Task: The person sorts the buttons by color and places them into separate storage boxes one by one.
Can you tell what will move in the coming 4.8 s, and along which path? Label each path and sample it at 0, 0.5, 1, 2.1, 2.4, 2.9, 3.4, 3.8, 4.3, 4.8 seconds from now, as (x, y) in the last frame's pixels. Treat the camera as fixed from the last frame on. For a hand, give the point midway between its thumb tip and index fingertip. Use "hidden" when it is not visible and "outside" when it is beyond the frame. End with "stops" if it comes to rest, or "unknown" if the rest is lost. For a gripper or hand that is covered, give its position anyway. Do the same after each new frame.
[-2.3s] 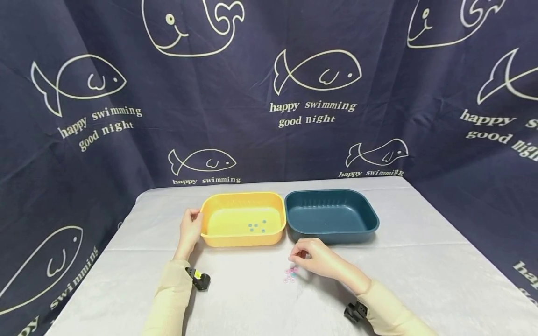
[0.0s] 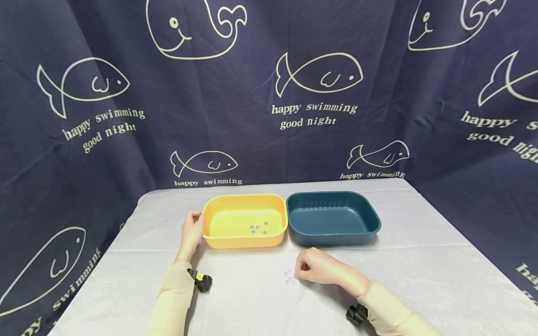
small blue button: (297, 277) (296, 277) (297, 270) (283, 240) (279, 231) (275, 224) (274, 220) (271, 218) (267, 215) (265, 215)
right hand: (304, 277) (305, 275) (306, 266) (290, 239) (286, 232) (283, 224) (282, 221) (279, 219) (277, 216) (273, 215)

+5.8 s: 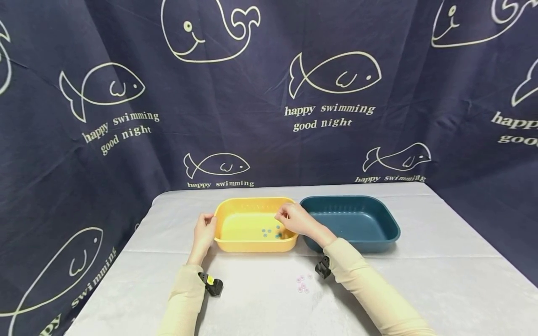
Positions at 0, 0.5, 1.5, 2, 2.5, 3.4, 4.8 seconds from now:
right hand: (282, 219) (285, 220) (297, 237) (303, 245) (309, 255) (312, 272) (317, 277)

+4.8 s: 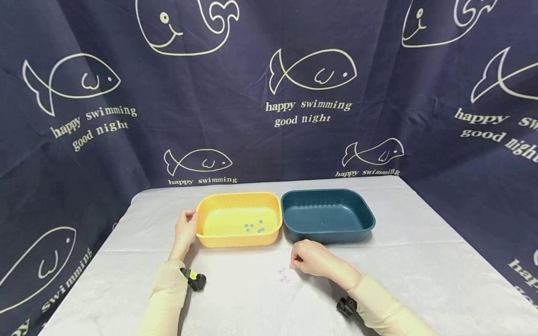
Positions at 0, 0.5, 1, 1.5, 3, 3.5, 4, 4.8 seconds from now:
small pink button: (292, 268) (290, 267) (284, 252) (285, 239) (305, 213) (307, 211) (309, 212) (308, 223)
right hand: (298, 267) (297, 264) (289, 252) (290, 239) (312, 212) stops

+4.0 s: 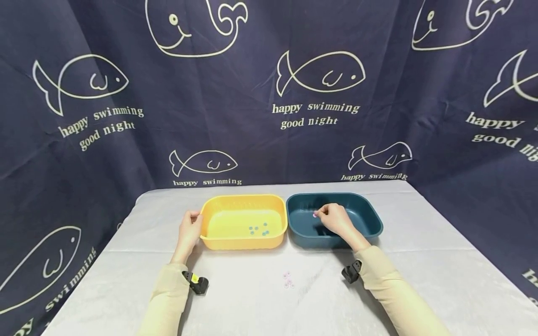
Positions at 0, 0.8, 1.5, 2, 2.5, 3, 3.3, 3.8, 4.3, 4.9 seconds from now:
small pink button: (315, 216) (314, 227) stops
right hand: (322, 215) (322, 215) (316, 221) (309, 228) (299, 240) (294, 254) (293, 258) (293, 265) (292, 272) (293, 275)

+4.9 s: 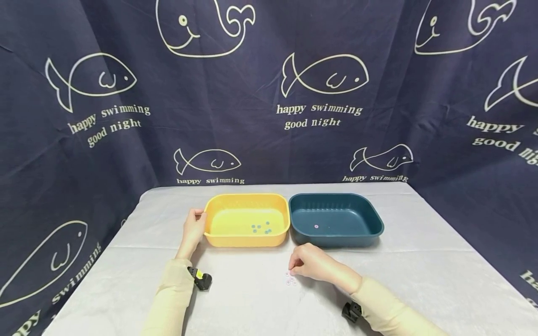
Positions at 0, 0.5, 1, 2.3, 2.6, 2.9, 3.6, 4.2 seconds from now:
small pink button: (292, 273) (293, 274) (293, 273) (298, 237) (305, 230) (312, 225) (325, 219) (333, 217)
right hand: (296, 273) (297, 273) (299, 272) (306, 237) (311, 230) (318, 225) (331, 219) (341, 219)

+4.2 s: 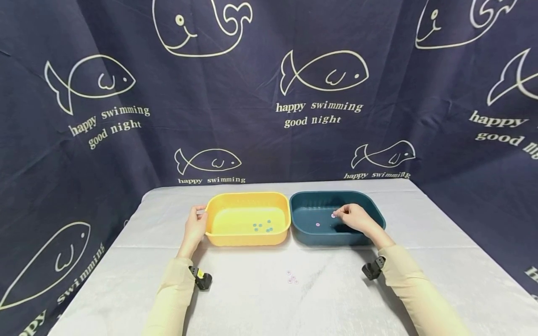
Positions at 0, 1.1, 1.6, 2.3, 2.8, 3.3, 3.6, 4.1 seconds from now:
right hand: (342, 217) (339, 213) (327, 220) (307, 236) (296, 250) (292, 262) (292, 267) (296, 277)

